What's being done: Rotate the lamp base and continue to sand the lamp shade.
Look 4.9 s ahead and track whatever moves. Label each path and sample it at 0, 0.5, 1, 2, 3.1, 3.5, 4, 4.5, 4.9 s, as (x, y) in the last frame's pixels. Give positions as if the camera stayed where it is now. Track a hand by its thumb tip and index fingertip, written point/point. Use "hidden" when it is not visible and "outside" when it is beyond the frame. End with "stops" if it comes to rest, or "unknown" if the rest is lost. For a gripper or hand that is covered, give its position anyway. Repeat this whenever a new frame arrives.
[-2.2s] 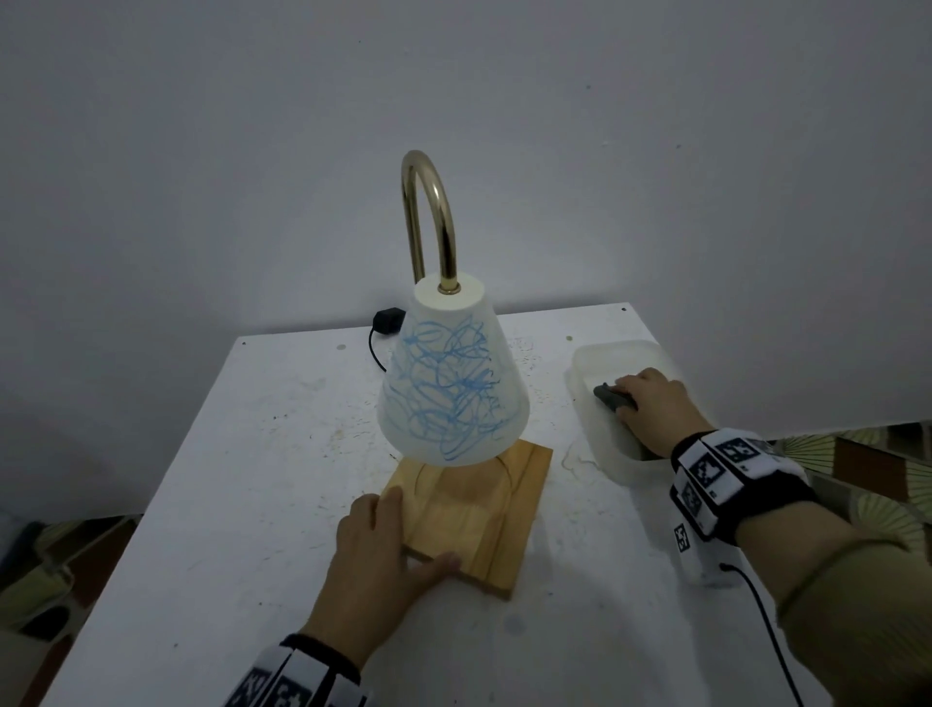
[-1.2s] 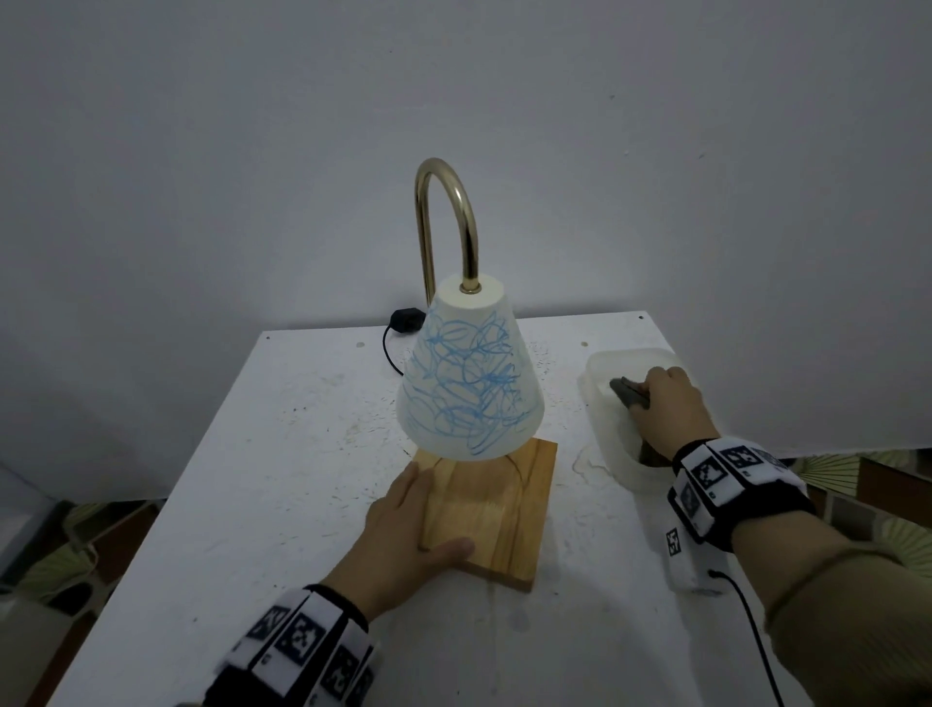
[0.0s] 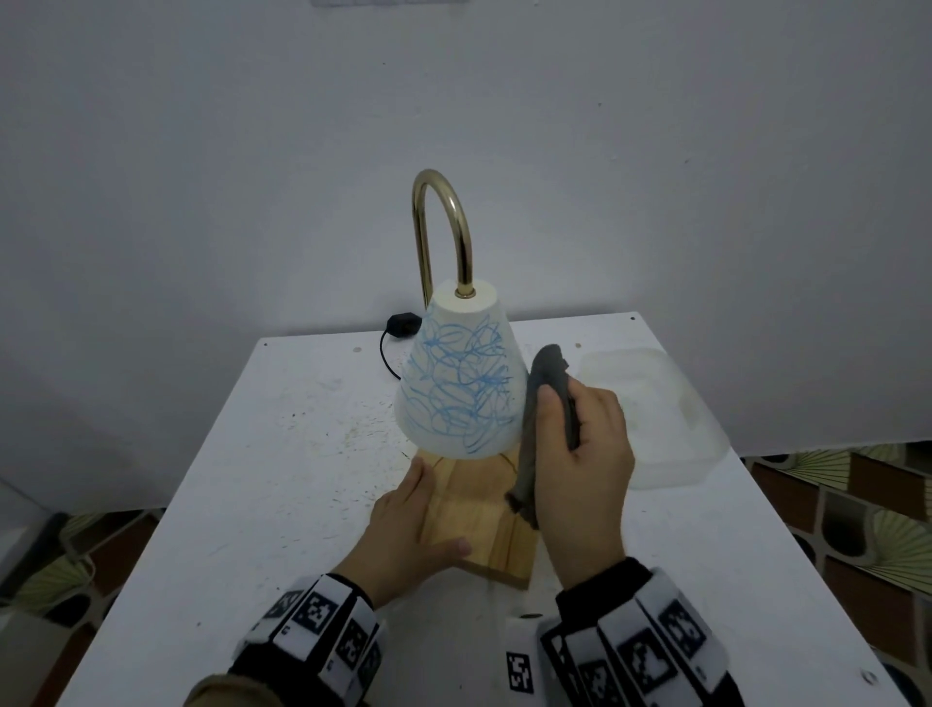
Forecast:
folded gray sandpaper: (536, 433) (523, 445) (509, 443) (520, 411) (535, 427) (521, 468) (501, 453) (523, 385) (536, 410)
right hand: (545, 394)/(537, 389) (531, 410)/(531, 390) (522, 407)/(528, 381) (531, 369)/(526, 346) (548, 383)/(544, 369) (536, 432)/(535, 408) (515, 419)/(518, 392) (535, 325)/(524, 314) (547, 358)/(536, 343)

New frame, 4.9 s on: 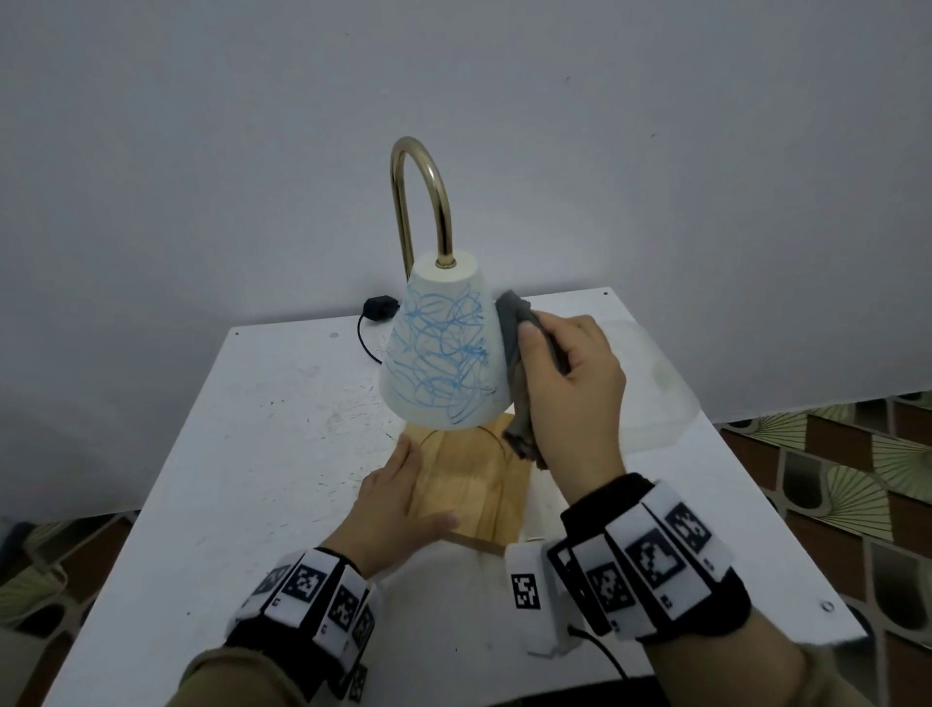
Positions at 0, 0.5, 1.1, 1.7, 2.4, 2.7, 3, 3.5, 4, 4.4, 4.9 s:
folded gray sandpaper: (518, 378) (500, 395) (486, 371) (500, 389) (484, 362) (495, 397) (473, 394) (489, 406) (500, 410) (520, 425) (519, 433)
right hand: (527, 326)/(516, 313) (517, 363)/(516, 334) (489, 365)/(492, 338) (511, 352)/(512, 329) (499, 316)/(500, 290) (507, 363)/(507, 331) (482, 358)/(486, 334) (500, 366)/(500, 351) (512, 366)/(512, 350) (531, 380)/(528, 364) (531, 393)/(527, 378)

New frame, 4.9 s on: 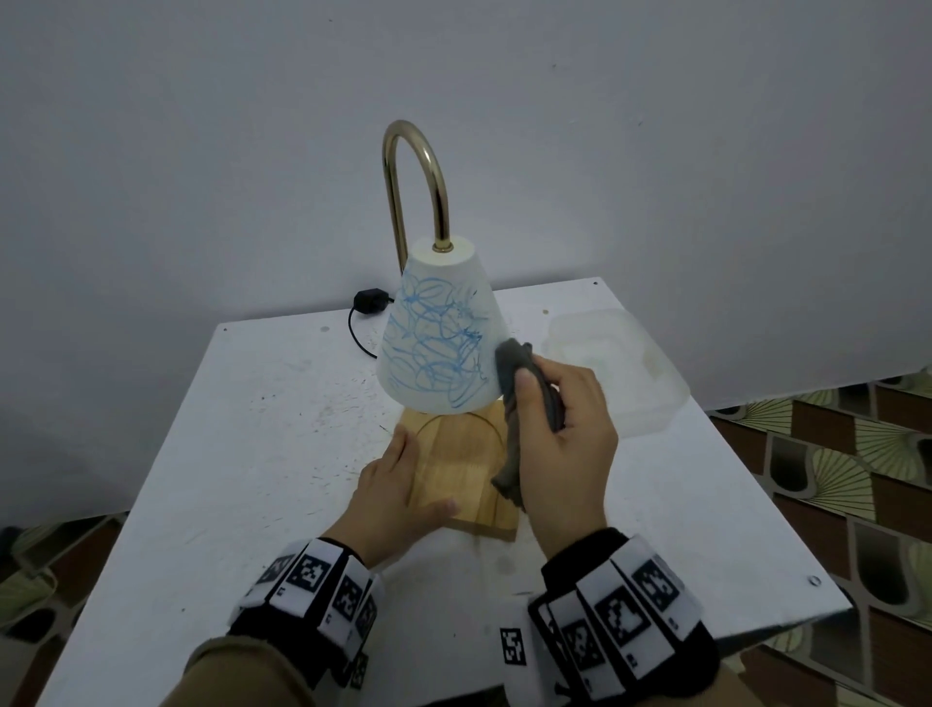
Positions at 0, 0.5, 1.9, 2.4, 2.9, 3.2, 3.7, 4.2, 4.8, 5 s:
folded gray sandpaper: (513, 418) (507, 415) (489, 362) (498, 386) (512, 411) (470, 385) (468, 360) (470, 364) (494, 407) (521, 413)
right hand: (524, 378)/(520, 364) (518, 375)/(513, 358) (503, 310)/(505, 295) (508, 335)/(511, 323) (521, 365)/(522, 352) (468, 357)/(476, 341) (471, 336)/(477, 312) (472, 330)/(478, 305) (488, 392)/(489, 369) (529, 364)/(527, 342)

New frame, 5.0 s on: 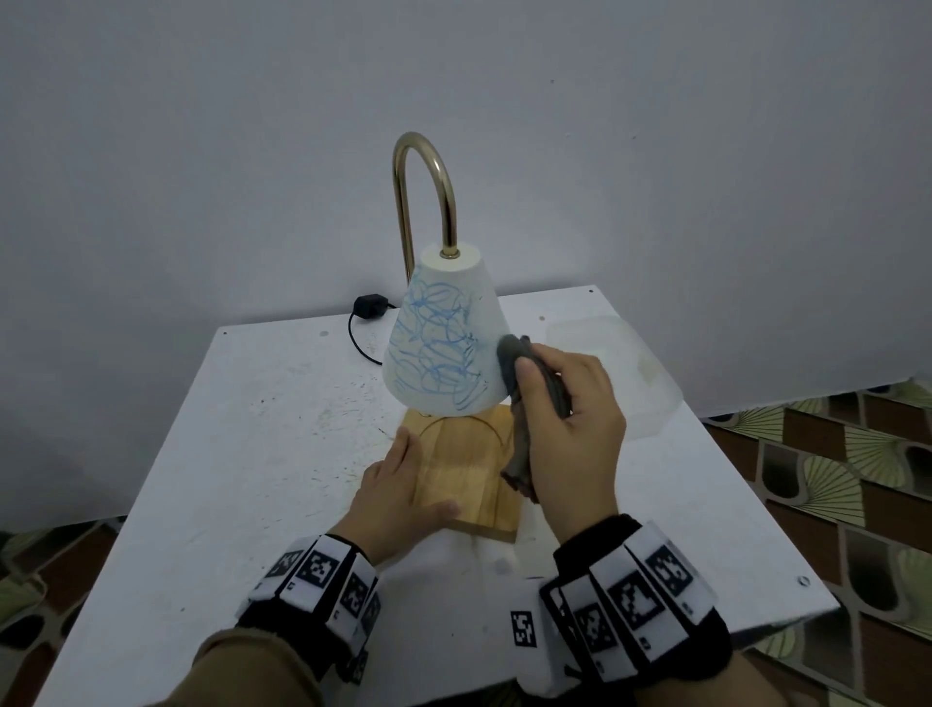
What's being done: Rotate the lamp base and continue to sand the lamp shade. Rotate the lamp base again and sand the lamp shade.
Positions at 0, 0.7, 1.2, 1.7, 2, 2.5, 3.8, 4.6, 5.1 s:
table lamp with wooden base and scribbled shade: (447, 347) (442, 349) (444, 347) (445, 346) (448, 348) (450, 355) (459, 350) (462, 358) (464, 357)
folded gray sandpaper: (518, 414) (482, 412) (496, 414) (510, 394) (528, 434) (632, 361) (612, 386) (594, 380) (598, 403)
left hand: (461, 501)/(412, 429) (468, 503)/(412, 429) (460, 502)/(413, 430) (460, 503)/(414, 430) (463, 503)/(416, 428) (465, 503)/(417, 426) (482, 511)/(432, 465) (467, 520)/(435, 452) (469, 519)/(436, 450)
right hand: (526, 367)/(524, 345) (481, 379)/(484, 359) (499, 370)/(499, 345) (519, 346)/(519, 324) (526, 389)/(519, 367) (620, 342)/(618, 322) (514, 492)/(528, 457) (590, 395)/(577, 378) (601, 391)/(590, 382)

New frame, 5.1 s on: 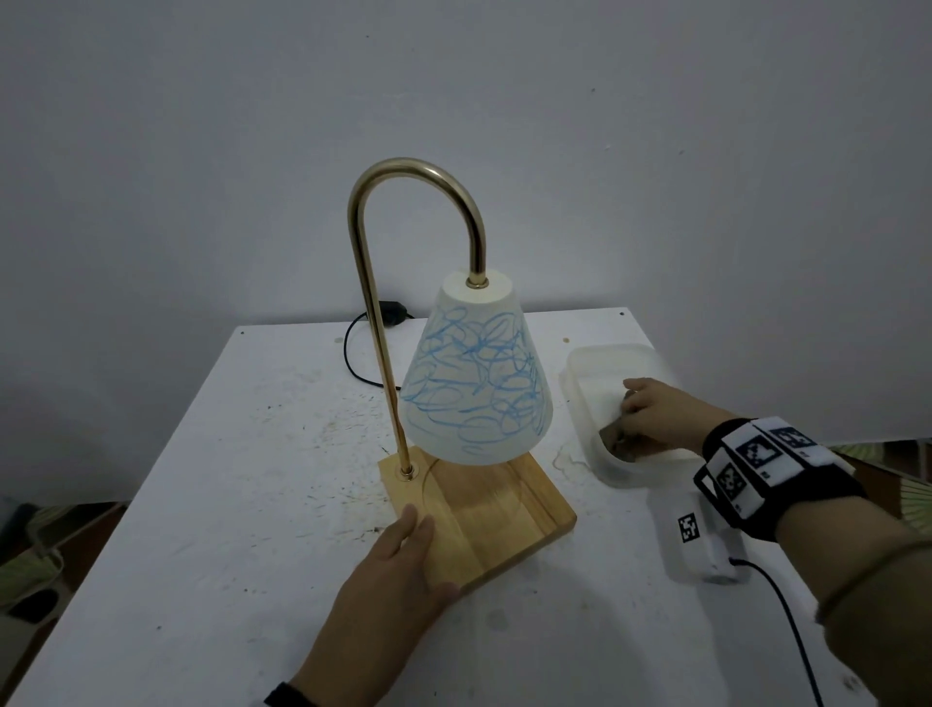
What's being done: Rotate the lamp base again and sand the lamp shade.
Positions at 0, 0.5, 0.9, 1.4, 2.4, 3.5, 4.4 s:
folded gray sandpaper: (620, 440) (622, 439) (596, 397) (591, 408) (566, 452) (541, 496) (540, 466)
left hand: (465, 564)/(438, 482) (463, 564)/(437, 484) (462, 564)/(434, 483) (463, 565)/(436, 483) (476, 548)/(432, 463) (479, 568)/(434, 470) (480, 569)/(437, 468)
right hand: (625, 428)/(614, 417) (636, 443)/(599, 423) (604, 402)/(604, 385) (589, 416)/(585, 387) (582, 403)/(582, 363) (562, 439)/(558, 416) (548, 394)/(547, 372)

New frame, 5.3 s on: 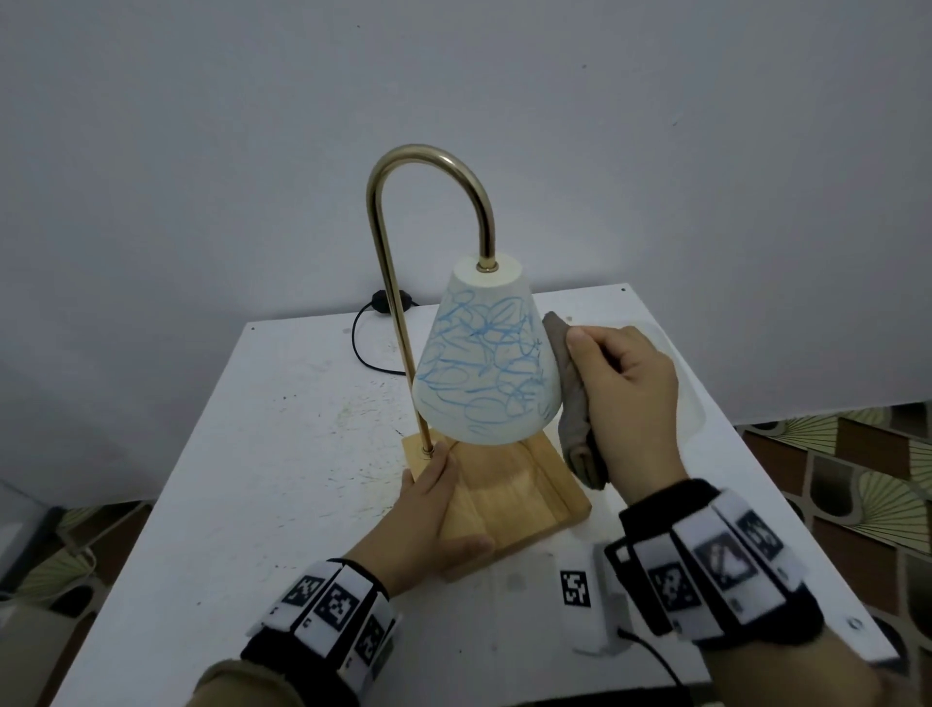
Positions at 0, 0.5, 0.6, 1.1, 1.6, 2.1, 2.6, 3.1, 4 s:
folded gray sandpaper: (572, 401) (557, 372) (566, 389) (555, 358) (562, 393) (562, 423) (553, 446) (540, 458) (544, 430)
right hand: (573, 333)/(561, 341) (562, 298)/(548, 291) (573, 319)/(558, 322) (560, 283)/(545, 270) (577, 320)/(565, 317) (583, 362)/(580, 353) (577, 389)/(574, 382) (561, 400)/(557, 390) (568, 399)/(574, 342)

